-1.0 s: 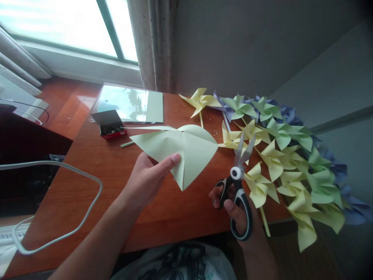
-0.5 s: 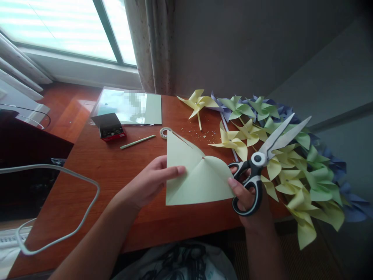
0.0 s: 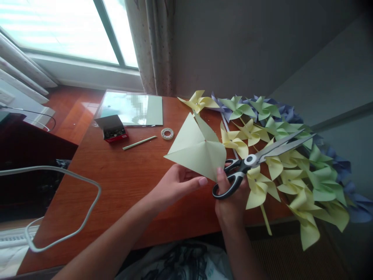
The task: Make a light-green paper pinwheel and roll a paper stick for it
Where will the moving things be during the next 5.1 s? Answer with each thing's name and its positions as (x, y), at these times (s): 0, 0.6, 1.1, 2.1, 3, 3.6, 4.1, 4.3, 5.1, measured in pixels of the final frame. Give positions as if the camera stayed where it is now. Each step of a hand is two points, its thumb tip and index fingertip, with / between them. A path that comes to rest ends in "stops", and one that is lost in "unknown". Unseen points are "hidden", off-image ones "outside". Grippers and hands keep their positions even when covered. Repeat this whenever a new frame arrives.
light-green paper square: (199, 149) (177, 138) (173, 136) (179, 139) (178, 139) (179, 139) (179, 138) (179, 138) (178, 143)
black-and-white scissors: (240, 175) (222, 184) (209, 198) (207, 196) stops
left hand: (207, 178)/(211, 167) (187, 156)/(185, 162) (183, 154)/(182, 159) (191, 158)/(188, 168) (192, 159)/(190, 166) stops

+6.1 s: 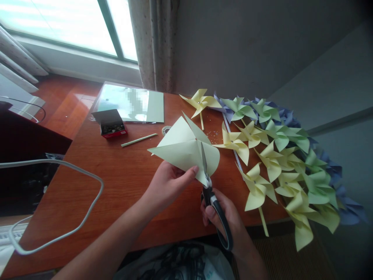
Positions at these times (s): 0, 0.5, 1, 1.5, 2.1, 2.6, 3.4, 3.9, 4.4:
light-green paper square: (190, 148) (190, 147) (191, 146) (192, 145) (194, 147) (193, 147) (191, 160) (195, 170) (211, 153)
black-and-white scissors: (210, 192) (210, 192) (210, 192) (210, 192) (211, 191) (209, 192) (236, 180) (231, 175) (253, 172)
left hand: (203, 169)/(202, 170) (203, 169)/(204, 167) (202, 169)/(203, 166) (203, 172)/(204, 167) (205, 175)/(205, 169) (205, 172)/(204, 168) (177, 171)/(174, 181) (182, 176)/(181, 185) (184, 170)/(209, 167)
right hand: (205, 205)/(205, 206) (204, 204)/(207, 207) (203, 206)/(207, 208) (204, 205)/(207, 207) (204, 204)/(207, 207) (202, 210)/(206, 208) (233, 195)/(219, 193) (210, 186)/(211, 182) (225, 176)/(233, 174)

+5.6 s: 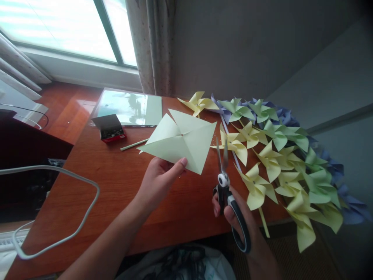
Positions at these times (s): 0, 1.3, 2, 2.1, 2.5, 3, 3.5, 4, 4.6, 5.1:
black-and-white scissors: (224, 189) (209, 200) stops
right hand: (225, 206)/(218, 203) (209, 216)/(207, 215) (209, 216)/(207, 215) (209, 216)/(207, 215) (209, 216)/(207, 216) (208, 214)/(207, 217) (207, 216)/(207, 216) (207, 217)/(209, 218) (205, 216)/(210, 218) (204, 217)/(212, 219)

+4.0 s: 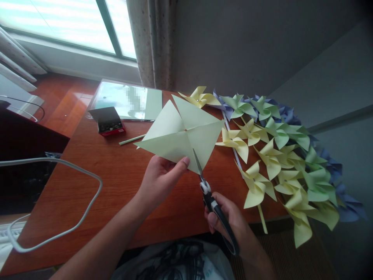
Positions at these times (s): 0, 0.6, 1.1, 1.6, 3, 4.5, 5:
light-green paper square: (184, 134) (184, 135) (181, 138) (184, 141) (178, 140) (182, 149) (189, 148)
left hand: (192, 160)/(191, 170) (191, 159)/(189, 171) (191, 159)/(189, 168) (193, 161)/(194, 159) (188, 164)/(188, 167) (193, 171)/(198, 174) (197, 166)/(200, 162)
right hand: (207, 213)/(208, 214) (205, 213)/(210, 215) (204, 213)/(212, 216) (211, 216)/(209, 214) (211, 223)/(209, 224) (214, 215)/(205, 219) (215, 218)/(203, 218)

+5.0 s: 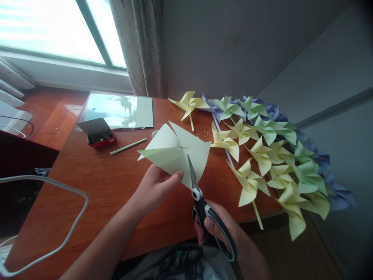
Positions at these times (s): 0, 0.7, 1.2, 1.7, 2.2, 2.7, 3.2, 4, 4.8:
light-green paper square: (178, 152) (177, 148) (175, 154) (179, 152) (190, 149) (189, 150) stops
left hand: (187, 170)/(190, 166) (181, 178)/(185, 180) (187, 177)/(191, 176) (188, 174)/(189, 169) (190, 172)/(191, 170) (192, 175)/(193, 171) (191, 174)/(195, 174) (192, 177)/(195, 170) (191, 175)/(193, 170)
right hand: (205, 219)/(197, 221) (208, 224)/(203, 227) (207, 216)/(199, 222) (193, 218)/(198, 216) (190, 215)/(200, 203) (200, 217)/(198, 213) (196, 216)/(196, 213) (202, 214)/(199, 215) (200, 214)/(198, 214)

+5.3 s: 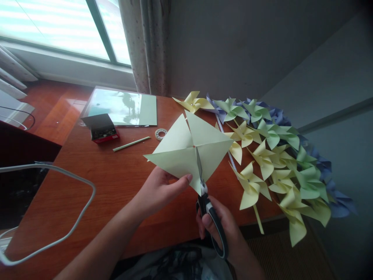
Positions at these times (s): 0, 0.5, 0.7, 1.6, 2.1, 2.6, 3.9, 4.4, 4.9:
light-green paper square: (191, 149) (190, 149) (190, 149) (161, 144) (148, 137) (158, 139) (197, 190) (194, 196) (188, 194)
black-and-white scissors: (204, 198) (205, 197) (204, 196) (204, 202) (199, 163) (196, 157) (191, 150) stops
left hand: (194, 175)/(198, 171) (193, 174)/(197, 172) (193, 174)/(196, 170) (171, 156)/(169, 160) (155, 144)/(155, 147) (170, 151)/(168, 151) (185, 200)/(186, 199) (183, 212)/(185, 217) (161, 186)/(157, 184)
right hand: (202, 215)/(200, 215) (201, 215)/(201, 215) (200, 216)/(201, 215) (207, 227)/(200, 218) (203, 178)/(205, 169) (199, 170)/(203, 161) (209, 207)/(213, 189) (225, 198)/(218, 184) (211, 198)/(213, 182)

